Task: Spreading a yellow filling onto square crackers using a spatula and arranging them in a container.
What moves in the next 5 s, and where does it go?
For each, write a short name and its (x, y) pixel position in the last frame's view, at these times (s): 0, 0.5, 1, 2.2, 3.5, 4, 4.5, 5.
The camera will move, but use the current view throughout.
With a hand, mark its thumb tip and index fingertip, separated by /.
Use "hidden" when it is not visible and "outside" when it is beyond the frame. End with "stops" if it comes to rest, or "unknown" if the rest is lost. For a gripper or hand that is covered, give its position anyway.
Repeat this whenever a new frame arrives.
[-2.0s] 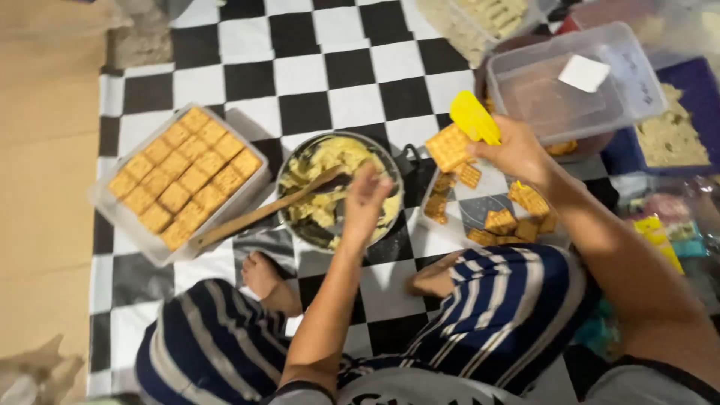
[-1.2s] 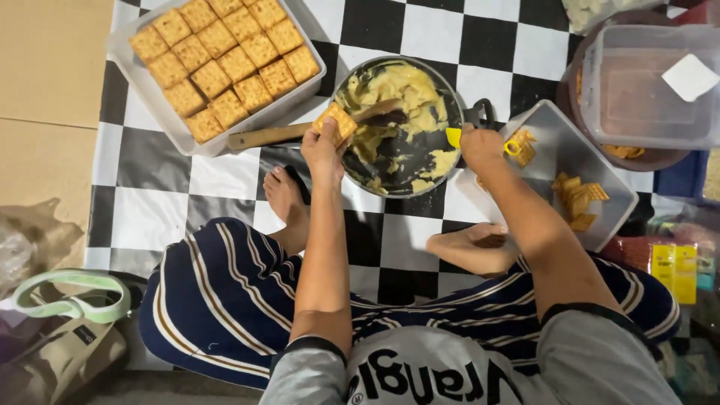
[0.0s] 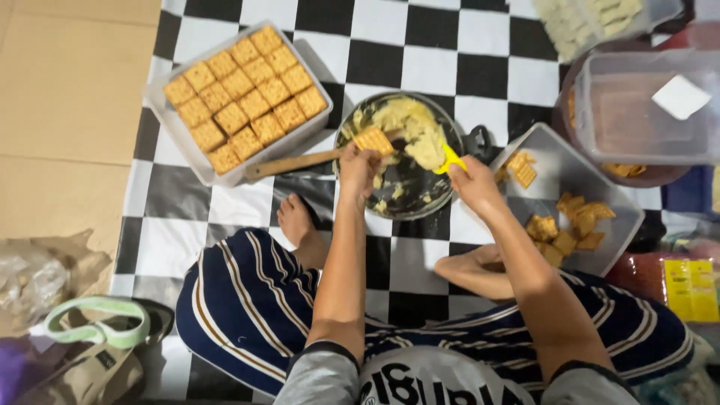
yellow plastic spatula: (451, 159) (430, 163) (431, 156) (438, 158) (455, 148) (405, 176) (384, 175) (369, 175)
square cracker: (374, 143) (399, 139) (401, 138) (405, 123) (415, 137) (357, 118) (369, 117) (349, 111)
left hand: (375, 151)/(367, 139) (406, 158)/(405, 133) (407, 155)/(411, 129) (406, 143)/(398, 115) (407, 160)/(417, 125) (356, 149)/(351, 109) (367, 144)/(362, 110) (349, 137)/(344, 103)
right hand: (452, 166)/(452, 174) (441, 170)/(438, 160) (451, 153)/(444, 148) (434, 179)/(434, 169) (453, 164)/(453, 150) (415, 189)/(416, 179) (392, 187)/(397, 190) (377, 187)/(380, 195)

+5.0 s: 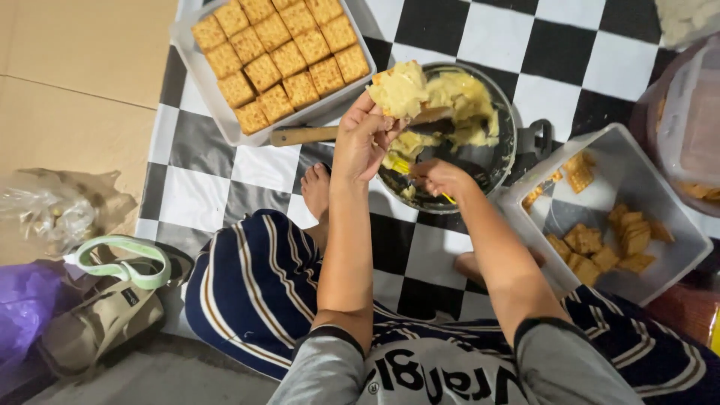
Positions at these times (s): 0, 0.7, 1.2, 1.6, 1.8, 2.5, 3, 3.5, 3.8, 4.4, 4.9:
yellow plastic spatula: (407, 169) (523, 152) (550, 161) (547, 150) (513, 151) (523, 127) (458, 192) (459, 198) stops
square cracker: (397, 91) (477, 117) (488, 123) (468, 101) (463, 101) (469, 108) (447, 102) (487, 115) (506, 125) (515, 130) (517, 142)
square cracker: (579, 175) (579, 175) (579, 175) (579, 175) (579, 175) (579, 175) (579, 175) (579, 175) (584, 181) (599, 152) (547, 162)
left hand: (392, 123)/(392, 80) (457, 145)/(473, 102) (466, 150)/(483, 110) (455, 133)/(462, 86) (461, 135)/(466, 85) (462, 133)/(462, 95) (435, 138)/(432, 91) (471, 146)/(477, 100) (490, 154)/(498, 104) (501, 168)/(502, 126) (533, 165)/(521, 123)
right hand: (411, 170)/(414, 180) (530, 137)/(525, 128) (559, 148)/(554, 147) (533, 159)/(537, 155) (521, 161)/(517, 158) (537, 139)/(538, 138) (460, 163)/(459, 166) (573, 182)/(588, 180) (569, 180)/(574, 187) (603, 149)/(606, 151) (546, 151)/(566, 143)

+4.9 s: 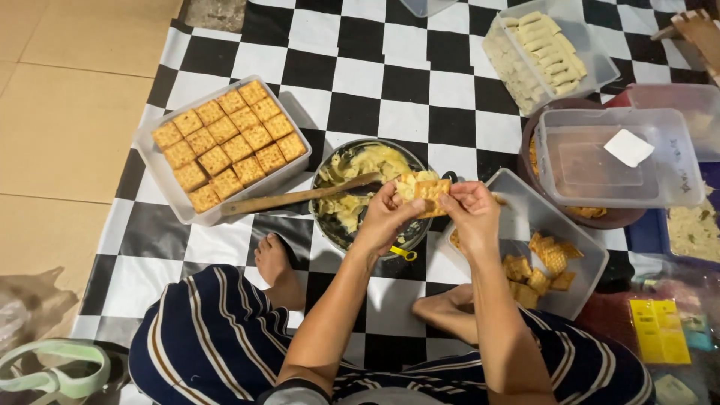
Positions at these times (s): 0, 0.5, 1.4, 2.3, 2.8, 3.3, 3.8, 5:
yellow plastic spatula: (396, 251) (396, 251) (396, 251) (382, 245) (371, 242) (411, 210) (417, 190) (434, 184)
square cracker: (414, 188) (419, 194) (413, 201) (355, 191) (357, 183) (358, 184) (375, 186) (391, 186)
square cracker: (432, 197) (426, 203) (420, 205) (353, 186) (358, 181) (359, 183) (377, 189) (398, 188)
left hand: (426, 202)/(415, 175) (432, 211)/(419, 179) (420, 212)/(409, 191) (367, 187)/(352, 185) (369, 185)/(353, 178) (373, 181)/(355, 177) (388, 187)/(377, 173) (397, 190)/(384, 181)
right hand: (441, 194)/(454, 187) (423, 215)/(431, 193) (413, 217)/(425, 198) (377, 234)/(382, 236) (386, 246)/(385, 238) (415, 227)/(419, 210) (413, 193)/(431, 200) (430, 189)/(440, 199)

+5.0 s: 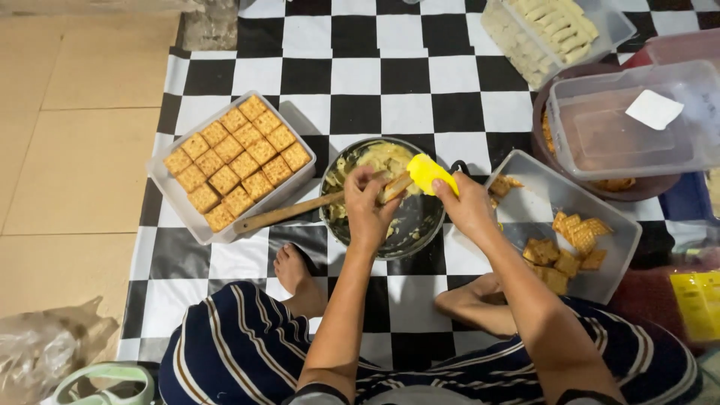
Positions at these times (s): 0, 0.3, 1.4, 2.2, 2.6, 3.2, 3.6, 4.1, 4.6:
yellow plastic spatula: (439, 178) (434, 181) (429, 188) (433, 199) (421, 186) (437, 184) (449, 206) (431, 184) (425, 182)
square cracker: (394, 186) (394, 188) (389, 188) (366, 190) (379, 189) (387, 185) (377, 192) (385, 188) (387, 192)
square cracker: (397, 190) (396, 191) (391, 192) (366, 188) (381, 192) (389, 188) (376, 191) (387, 191) (389, 195)
left hand: (400, 188)/(386, 182) (402, 199)/(387, 166) (399, 193)/(390, 185) (378, 188)/(363, 186) (388, 191)/(381, 187) (396, 192)/(386, 183) (391, 192)/(370, 185) (388, 191)/(380, 184) (395, 193)/(384, 189)
right hand: (436, 182)/(448, 191) (433, 183)/(446, 196) (425, 191)/(439, 200) (429, 201)/(441, 210) (418, 187)/(433, 194) (432, 184)/(447, 187) (445, 206)/(459, 213) (426, 188)/(444, 192) (421, 184)/(441, 191)

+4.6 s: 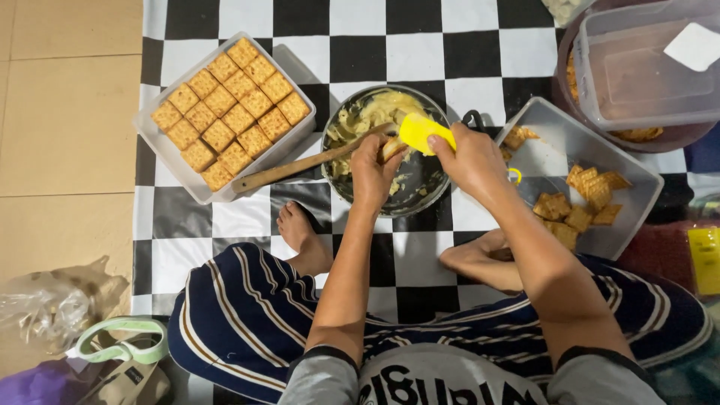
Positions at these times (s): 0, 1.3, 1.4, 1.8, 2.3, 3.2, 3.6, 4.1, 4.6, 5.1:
yellow plastic spatula: (435, 137) (468, 172) (462, 153) (423, 143) (450, 151) (431, 142) (436, 139) (439, 141) (457, 159) (447, 132)
left hand: (402, 150)/(389, 146) (389, 151)/(385, 137) (390, 150)/(385, 135) (396, 151)/(394, 138) (392, 144)/(378, 131) (403, 155)/(399, 141) (402, 154)/(401, 139) (400, 151)/(395, 139) (396, 144)/(382, 134) (395, 148)/(389, 138)
right hand: (430, 140)/(452, 147) (466, 168)/(484, 175) (456, 155)/(475, 165) (420, 143)/(439, 145) (448, 150)/(460, 158) (430, 143)/(444, 150) (435, 141)/(450, 147) (437, 142)/(454, 147) (453, 156)/(467, 168) (440, 135)/(460, 143)

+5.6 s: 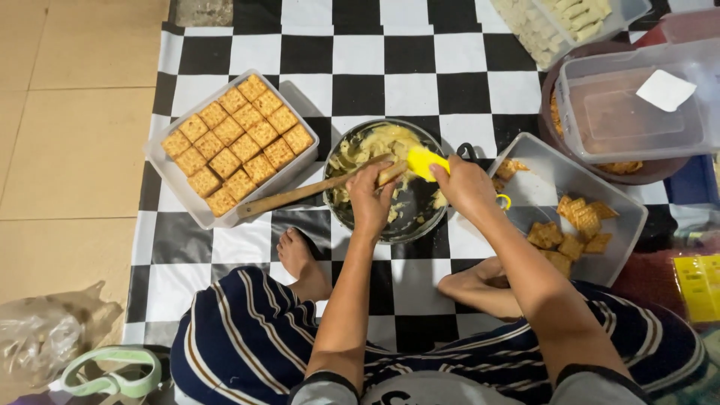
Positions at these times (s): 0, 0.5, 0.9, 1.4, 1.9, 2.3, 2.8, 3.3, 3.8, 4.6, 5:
yellow plastic spatula: (435, 166) (455, 186) (452, 166) (421, 174) (444, 175) (452, 187) (433, 171) (429, 171) (452, 176) (425, 171) (438, 165)
square cracker: (394, 175) (379, 178) (390, 179) (390, 185) (396, 179) (389, 175) (392, 179) (394, 181) (378, 175) (394, 183) (397, 178)
left hand: (397, 177)/(390, 168) (394, 178)/(374, 170) (402, 181)/(391, 168) (400, 184)/(393, 175) (401, 183)/(388, 173) (394, 176)/(383, 166) (393, 177)/(386, 174) (400, 178)/(392, 174) (390, 177)/(373, 169) (404, 182)/(399, 170) (401, 180)/(392, 165)
right hand: (430, 168)/(449, 174) (452, 186)/(463, 196) (449, 166)/(467, 174) (420, 175)/(437, 176) (441, 174)/(455, 179) (448, 188)/(461, 196) (429, 171)/(445, 175) (425, 172)/(444, 174) (448, 172)/(461, 180) (424, 169)/(440, 177) (435, 167)/(453, 169)

